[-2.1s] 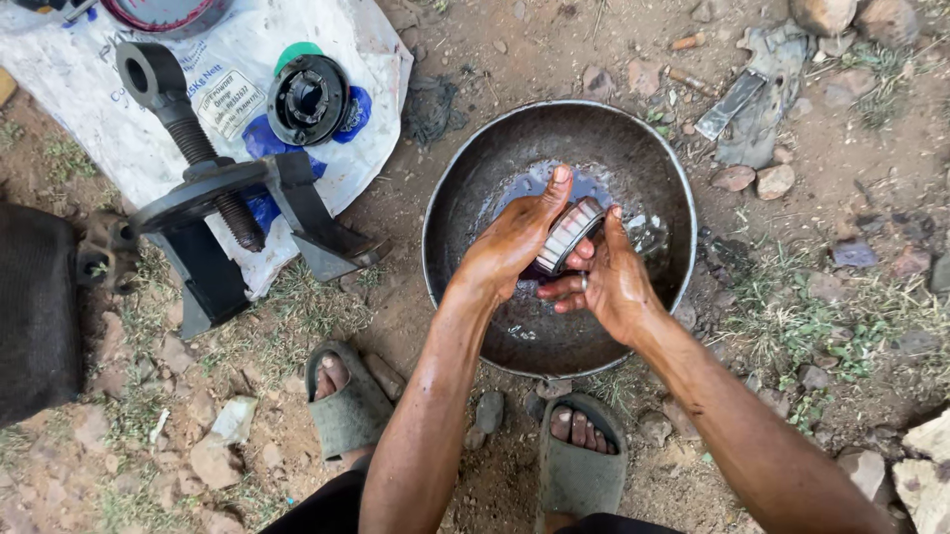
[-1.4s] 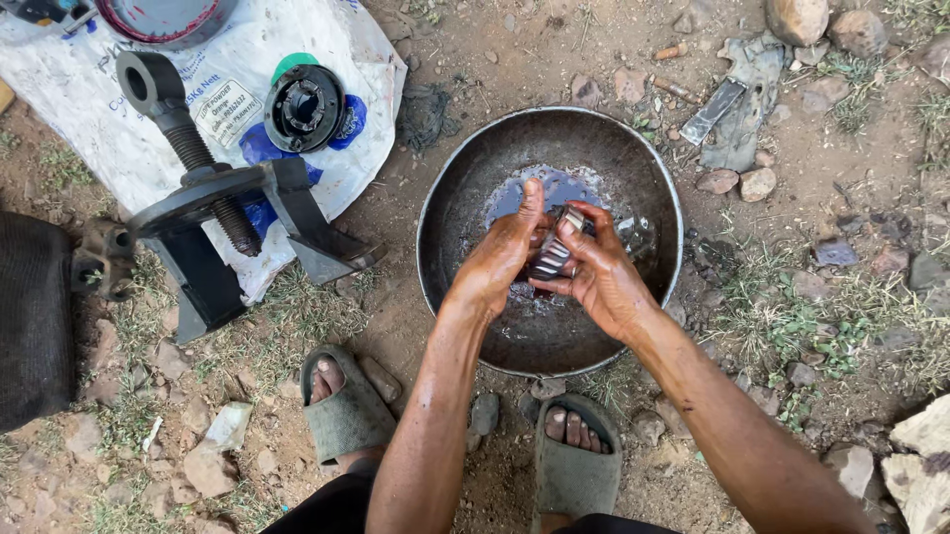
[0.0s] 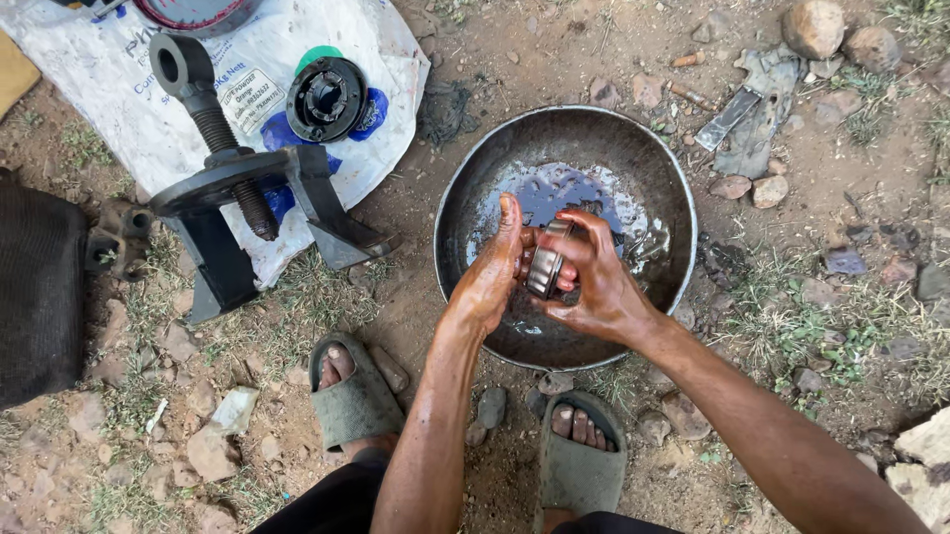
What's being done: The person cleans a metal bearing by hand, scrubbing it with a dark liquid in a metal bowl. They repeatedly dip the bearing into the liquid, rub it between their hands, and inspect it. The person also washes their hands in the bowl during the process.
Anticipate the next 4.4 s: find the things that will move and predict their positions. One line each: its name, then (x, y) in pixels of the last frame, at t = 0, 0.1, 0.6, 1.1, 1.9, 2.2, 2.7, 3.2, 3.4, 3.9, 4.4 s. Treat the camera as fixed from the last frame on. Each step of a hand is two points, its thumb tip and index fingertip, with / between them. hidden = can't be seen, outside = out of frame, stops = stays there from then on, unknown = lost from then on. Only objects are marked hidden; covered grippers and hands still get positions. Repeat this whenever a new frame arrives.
left hand: (499, 205)/(563, 250) (505, 206)/(561, 254) (516, 201)/(563, 253) (526, 197)/(565, 251) (544, 198)/(568, 255) (536, 199)/(569, 249) (565, 250)/(574, 247) (543, 212)/(568, 248) (545, 210)/(574, 247) (534, 203)/(570, 238) (532, 199)/(565, 240)
right hand: (533, 309)/(543, 230) (528, 291)/(565, 218) (535, 282)/(579, 217) (546, 269)/(577, 222) (550, 241)/(563, 247) (574, 221)/(560, 247) (564, 255)/(573, 198) (597, 242)/(562, 265) (555, 294)/(586, 213) (557, 288)/(586, 206) (571, 274)/(586, 209)

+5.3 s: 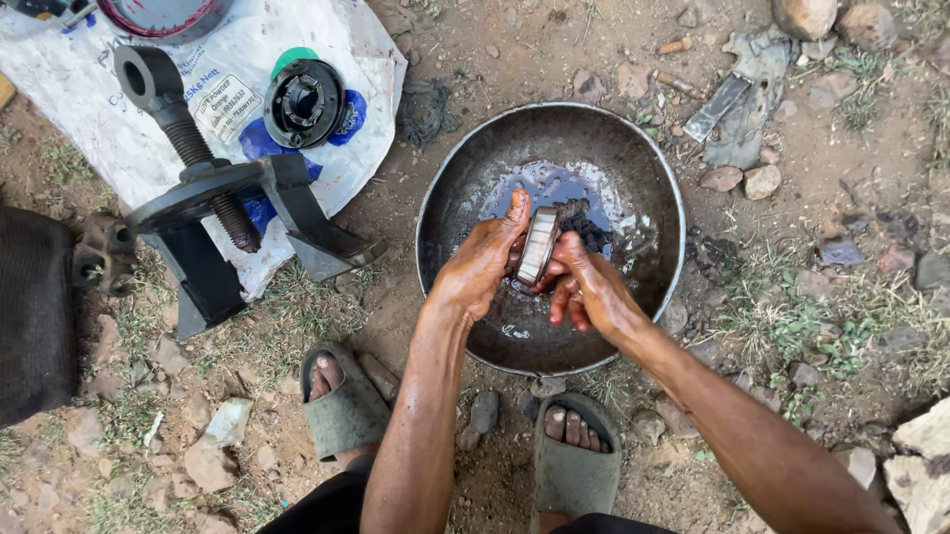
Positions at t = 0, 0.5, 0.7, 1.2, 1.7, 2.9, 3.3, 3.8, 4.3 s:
left hand: (518, 195)/(555, 234) (529, 212)/(555, 233) (522, 206)/(555, 231) (526, 204)/(559, 238) (524, 199)/(561, 238) (521, 194)/(559, 234) (522, 191)/(560, 235) (520, 191)/(555, 243) (509, 176)/(554, 236)
right hand: (560, 243)/(552, 268) (534, 284)/(554, 222) (535, 292)/(569, 205) (523, 303)/(557, 213) (536, 263)/(565, 198) (525, 295)/(562, 216) (597, 220)/(541, 256) (530, 295)/(557, 216) (568, 257)/(548, 295)

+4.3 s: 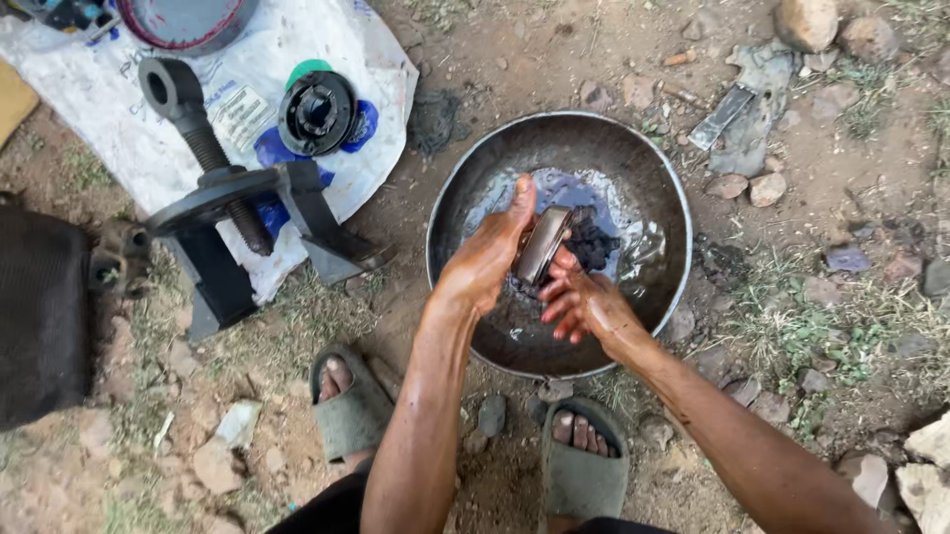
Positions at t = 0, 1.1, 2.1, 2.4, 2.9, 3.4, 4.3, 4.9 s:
steel roller bearing: (542, 246) (541, 241) (504, 245) (518, 257) (631, 231) (623, 251) (625, 235) (610, 233)
dark soaked rag: (589, 239) (567, 211) (563, 303) (524, 398) (416, 376) (422, 330) (435, 273) (450, 272)
left hand: (516, 178)/(558, 238) (539, 220)/(554, 233) (491, 222)/(511, 222) (501, 232)/(523, 231) (635, 212)/(649, 234) (623, 235)/(628, 223) (615, 214)/(627, 214) (607, 215)/(624, 210)
right hand: (572, 260)/(551, 298) (576, 244)/(560, 202) (631, 189)/(576, 204) (594, 239)/(591, 229) (580, 253)/(581, 278) (563, 206)/(584, 262) (570, 235)/(577, 251) (584, 178)/(590, 241)

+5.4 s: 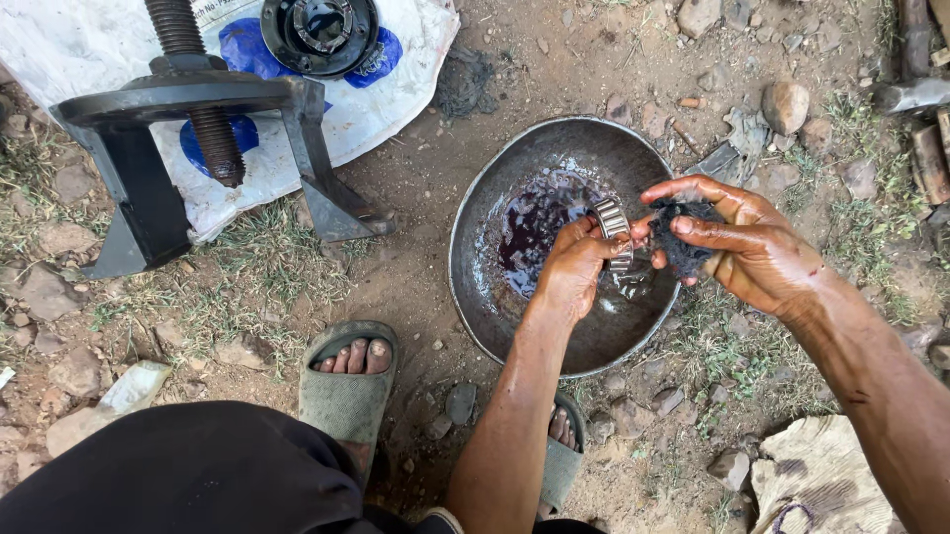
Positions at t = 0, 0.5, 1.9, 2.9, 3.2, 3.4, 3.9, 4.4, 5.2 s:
steel roller bearing: (615, 234) (607, 230) (611, 231) (611, 223) (597, 217) (606, 213) (641, 195) (641, 203) (652, 205)
dark soaked rag: (683, 236) (680, 223) (626, 217) (613, 216) (651, 213) (627, 201) (621, 207) (602, 215) (647, 212)
left hand: (624, 230)/(628, 221) (629, 216)/(628, 221) (607, 193)/(578, 245) (586, 180)/(573, 237) (589, 172)/(575, 229) (597, 169)/(575, 229) (622, 159)/(622, 212) (619, 158)/(619, 217) (631, 163)/(634, 215)
right hand: (676, 222)/(652, 195) (676, 196)/(667, 188) (643, 184)/(622, 191) (625, 180)/(599, 187) (618, 244)/(632, 188) (605, 227)/(614, 180) (597, 210)/(615, 178) (572, 219)/(570, 207) (627, 218)/(658, 171)

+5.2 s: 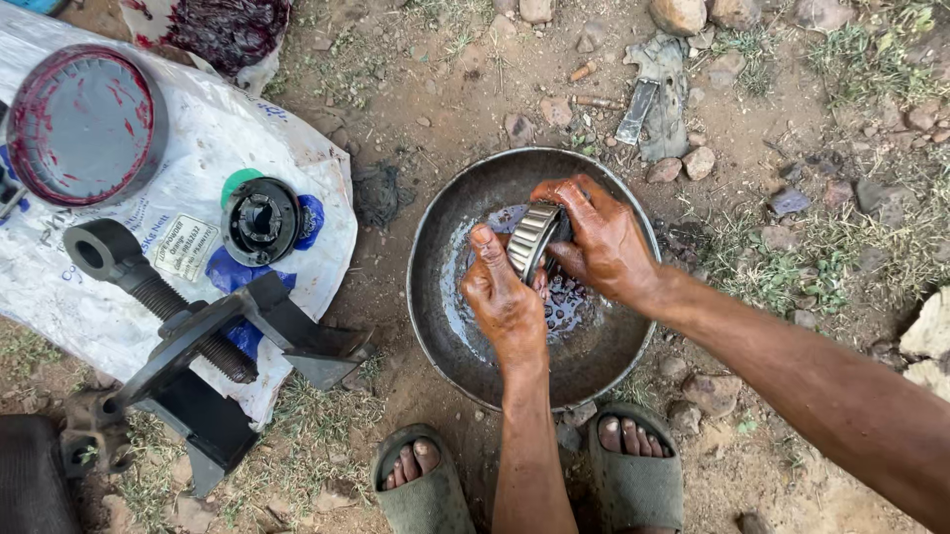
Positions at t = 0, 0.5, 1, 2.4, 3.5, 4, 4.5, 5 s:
steel roller bearing: (534, 243) (520, 249) (494, 270) (505, 275) (503, 287) (494, 293) stops
dark soaked rag: (560, 231) (555, 238) (546, 281) (540, 293) (539, 265) (546, 248) (539, 270) (556, 287)
left hand: (481, 233)/(533, 254) (450, 239)/(495, 261) (430, 248)/(483, 249) (484, 270)/(522, 266) (465, 263)/(495, 279) (463, 267)/(487, 277) stops
right hand: (550, 243)/(539, 196) (526, 252)/(522, 246) (525, 279)/(517, 222) (557, 329)/(512, 330) (557, 286)/(527, 267) (558, 245)/(538, 224) (550, 294)/(524, 261) (555, 290)/(543, 279)

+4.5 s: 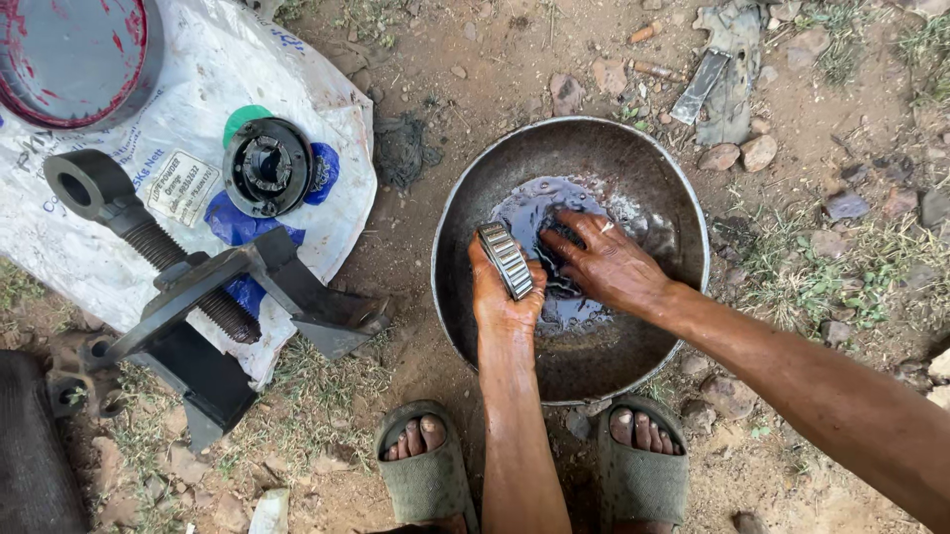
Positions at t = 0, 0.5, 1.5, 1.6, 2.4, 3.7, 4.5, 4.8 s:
steel roller bearing: (506, 261) (507, 254) (576, 252) (575, 253) (601, 248) (591, 243) (565, 274) (560, 268)
dark soaked rag: (561, 242) (575, 261) (573, 268) (576, 270) (583, 269) (603, 236) hidden hidden
left hand: (475, 230)/(501, 242) (477, 230)/(500, 241) (535, 235)/(576, 228) (534, 235)/(575, 227) (551, 233)/(590, 219) (552, 227)/(581, 221) (506, 250)/(531, 241) (490, 251)/(549, 225)
right hand: (570, 270)/(546, 230) (575, 265)/(562, 251) (559, 292)/(540, 283) (563, 289)/(546, 281) (543, 267)/(555, 283) (579, 249)/(584, 222) (641, 254)/(610, 221) (597, 286)/(583, 203)

